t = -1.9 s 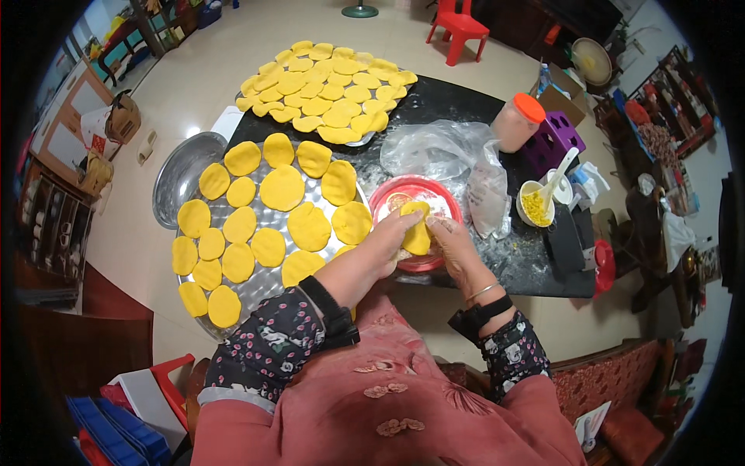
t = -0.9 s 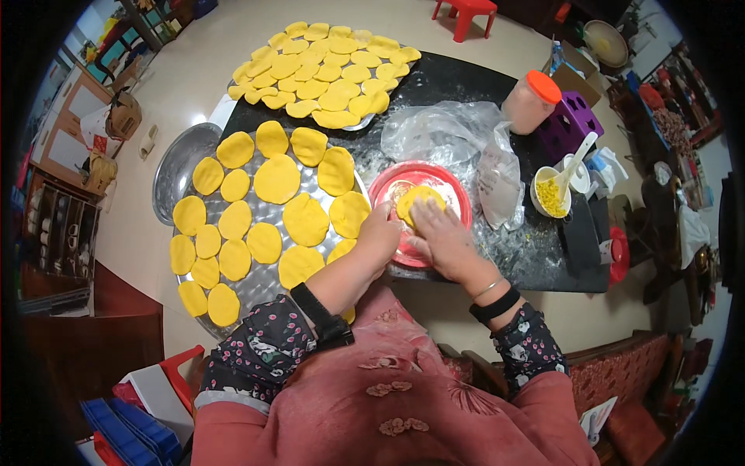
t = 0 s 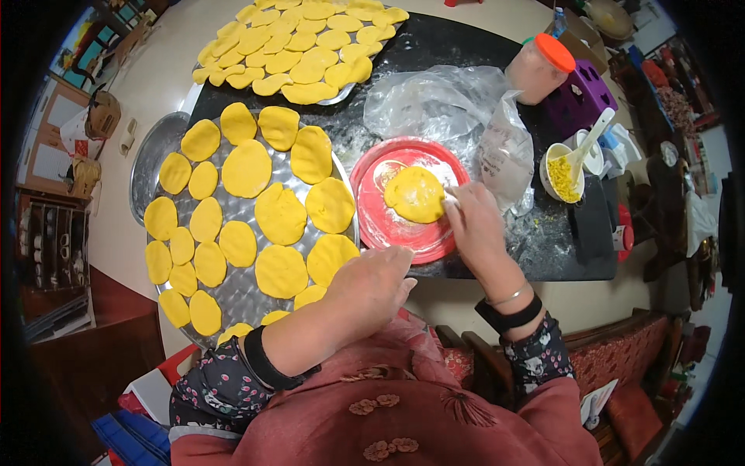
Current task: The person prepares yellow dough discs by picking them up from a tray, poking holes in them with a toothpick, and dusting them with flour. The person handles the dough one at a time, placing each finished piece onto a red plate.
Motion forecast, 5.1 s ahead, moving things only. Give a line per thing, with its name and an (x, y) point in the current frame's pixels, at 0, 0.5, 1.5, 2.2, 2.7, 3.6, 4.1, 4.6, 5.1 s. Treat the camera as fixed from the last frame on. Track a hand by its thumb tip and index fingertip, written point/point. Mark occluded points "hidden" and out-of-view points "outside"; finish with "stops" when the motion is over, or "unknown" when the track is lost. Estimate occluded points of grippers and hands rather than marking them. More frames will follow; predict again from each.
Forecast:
round yellow dough disc: (416, 195) (415, 194) (382, 196) (400, 195) (408, 192) (410, 199) (405, 208) (405, 212) (405, 215)
left hand: (410, 284)/(405, 259) (410, 300)/(411, 267) (358, 163)/(406, 161) (367, 154)/(421, 163) (383, 152)/(427, 165) (389, 166)/(422, 173) (377, 176)/(406, 179) (374, 183)/(406, 185) (375, 188)/(409, 190)
right hand: (449, 205)/(452, 191) (424, 189)/(442, 175) (395, 238)/(395, 209) (413, 228)/(419, 180) (416, 215)/(414, 185) (463, 192)/(466, 178) (480, 245)/(493, 241) (499, 236)/(504, 231) (494, 251)/(504, 249)

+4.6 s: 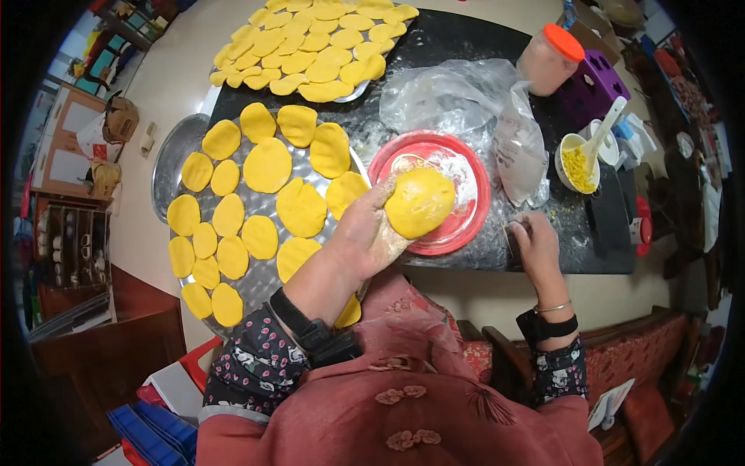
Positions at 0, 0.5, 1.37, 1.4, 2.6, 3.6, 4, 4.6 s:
round yellow dough disc: (420, 203) (420, 205) (422, 217) (422, 217) hidden hidden (417, 217) (416, 242)
wooden toothpick: hidden (506, 236) (516, 204) (516, 204) (461, 237) (450, 236) (456, 234) (438, 244)
right hand: (516, 227)/(521, 222) (512, 243)/(522, 240) (529, 217)/(528, 210) (528, 217)/(527, 210) (476, 252)/(481, 241) (470, 246)/(472, 237) (475, 243)/(476, 235) (451, 256)/(450, 241)

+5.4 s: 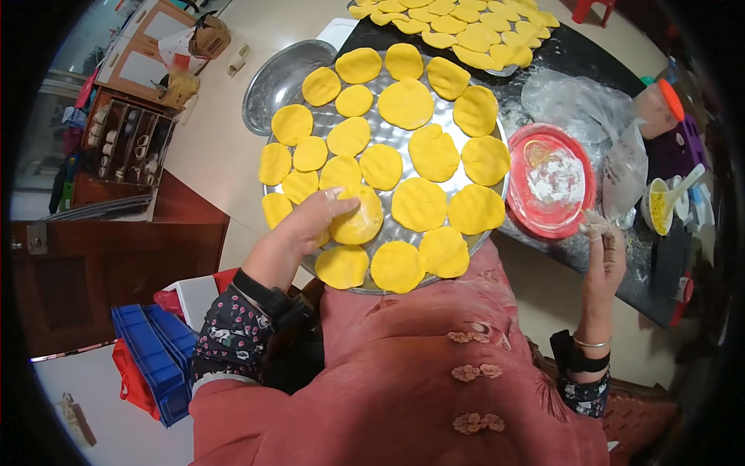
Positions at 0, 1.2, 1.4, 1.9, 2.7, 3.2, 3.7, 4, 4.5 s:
oval yellow dough disc: (476, 210) (476, 210) (476, 210) (476, 210) (476, 210) (476, 210) (463, 207) (436, 199) (461, 209)
wooden toothpick: (576, 225) (559, 216) (555, 215) (543, 216) (529, 216) (492, 214) (466, 212) (431, 218) (523, 198)
left hand: (359, 200)/(362, 196) (414, 238)/(419, 203) (427, 245)/(434, 203) (418, 248)/(421, 204) (369, 223)/(369, 195) (406, 221)/(407, 192) (417, 213)/(418, 188) (418, 168)/(432, 165) (421, 165)/(479, 180)
right hand: (595, 233)/(593, 220) (570, 228)/(571, 223) (567, 229)/(568, 224) (554, 227)/(557, 223) (538, 227)/(539, 221) (499, 222)/(501, 220) (478, 216)/(483, 211) (458, 221)/(461, 212) (542, 215)/(544, 202)

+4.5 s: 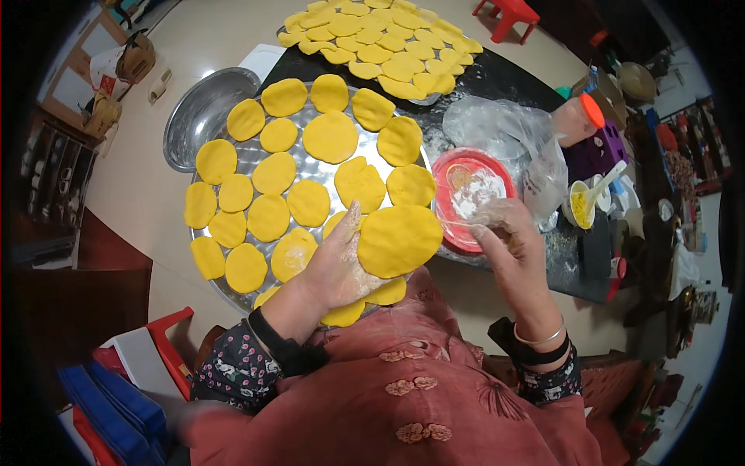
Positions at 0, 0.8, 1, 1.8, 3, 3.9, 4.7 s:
oval yellow dough disc: (399, 240) (408, 254) (411, 258) hidden (409, 259) (408, 258) (417, 253)
wooden toothpick: (456, 223) (468, 244) (464, 246) (456, 253) (460, 249) (455, 258) (454, 234)
right hand: (476, 236)/(476, 224) (491, 255)/(492, 238) (489, 256)/(489, 240) (481, 255)/(476, 247) (482, 258)/(482, 243) (477, 262)/(475, 249) (458, 266)/(465, 247)

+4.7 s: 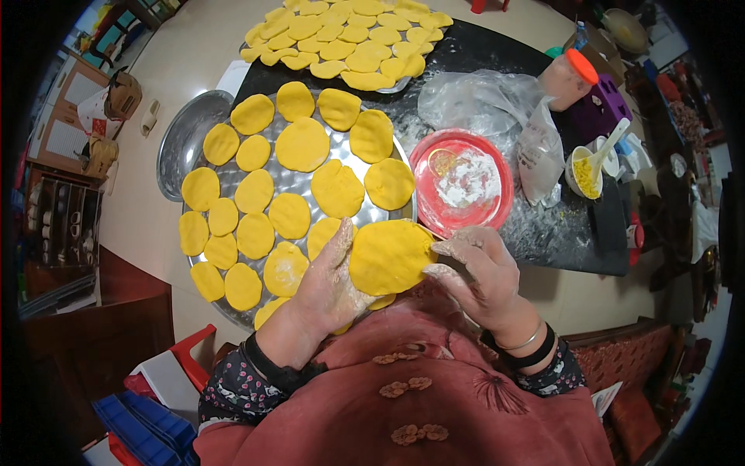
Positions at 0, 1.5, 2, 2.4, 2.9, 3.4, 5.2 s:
oval yellow dough disc: (392, 257) (389, 258) (403, 268) (406, 274) (406, 277) (408, 276) (413, 282)
wooden toothpick: (430, 233) hidden (531, 206) (459, 252) (450, 253) stops
left hand: (342, 219)/(401, 224) (343, 224)/(397, 227) (361, 231)/(413, 239) (364, 236)/(418, 243) (376, 244)/(422, 251) (379, 244)/(423, 250) (384, 244)/(427, 255)
right hand: (439, 266)/(442, 247) (610, 183)/(611, 176) (541, 222)/(537, 213) (484, 261)/(482, 246) (476, 265)/(473, 249) (473, 256)/(468, 243) (475, 264)/(472, 248)

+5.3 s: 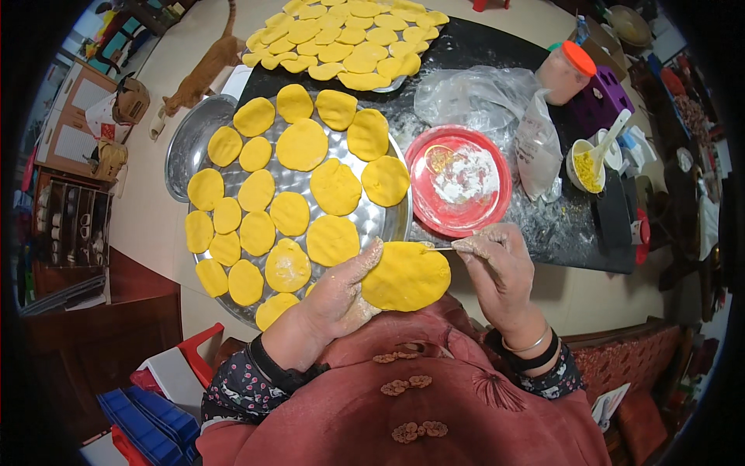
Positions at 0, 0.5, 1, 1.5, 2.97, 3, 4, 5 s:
oval yellow dough disc: (405, 276) (405, 276) (403, 274) (403, 274) (383, 267) (384, 267) (391, 259) hidden
wooden toothpick: (440, 249) (445, 241) (436, 252) (446, 242) (577, 191) (578, 188) (400, 280) (385, 276)
left hand: (375, 238)/(419, 249) (373, 238)/(417, 250) (373, 238)/(419, 250) (373, 237)/(418, 247) (339, 233)/(389, 240) (340, 233)/(390, 240) (341, 231)/(398, 230) unknown
right hand: (468, 257)/(463, 241) (471, 251)/(468, 235) (466, 261)/(462, 245) (472, 255)/(470, 240) (581, 201)/(576, 198) (581, 199)/(576, 197) (436, 291)/(421, 274) (419, 291)/(406, 274)

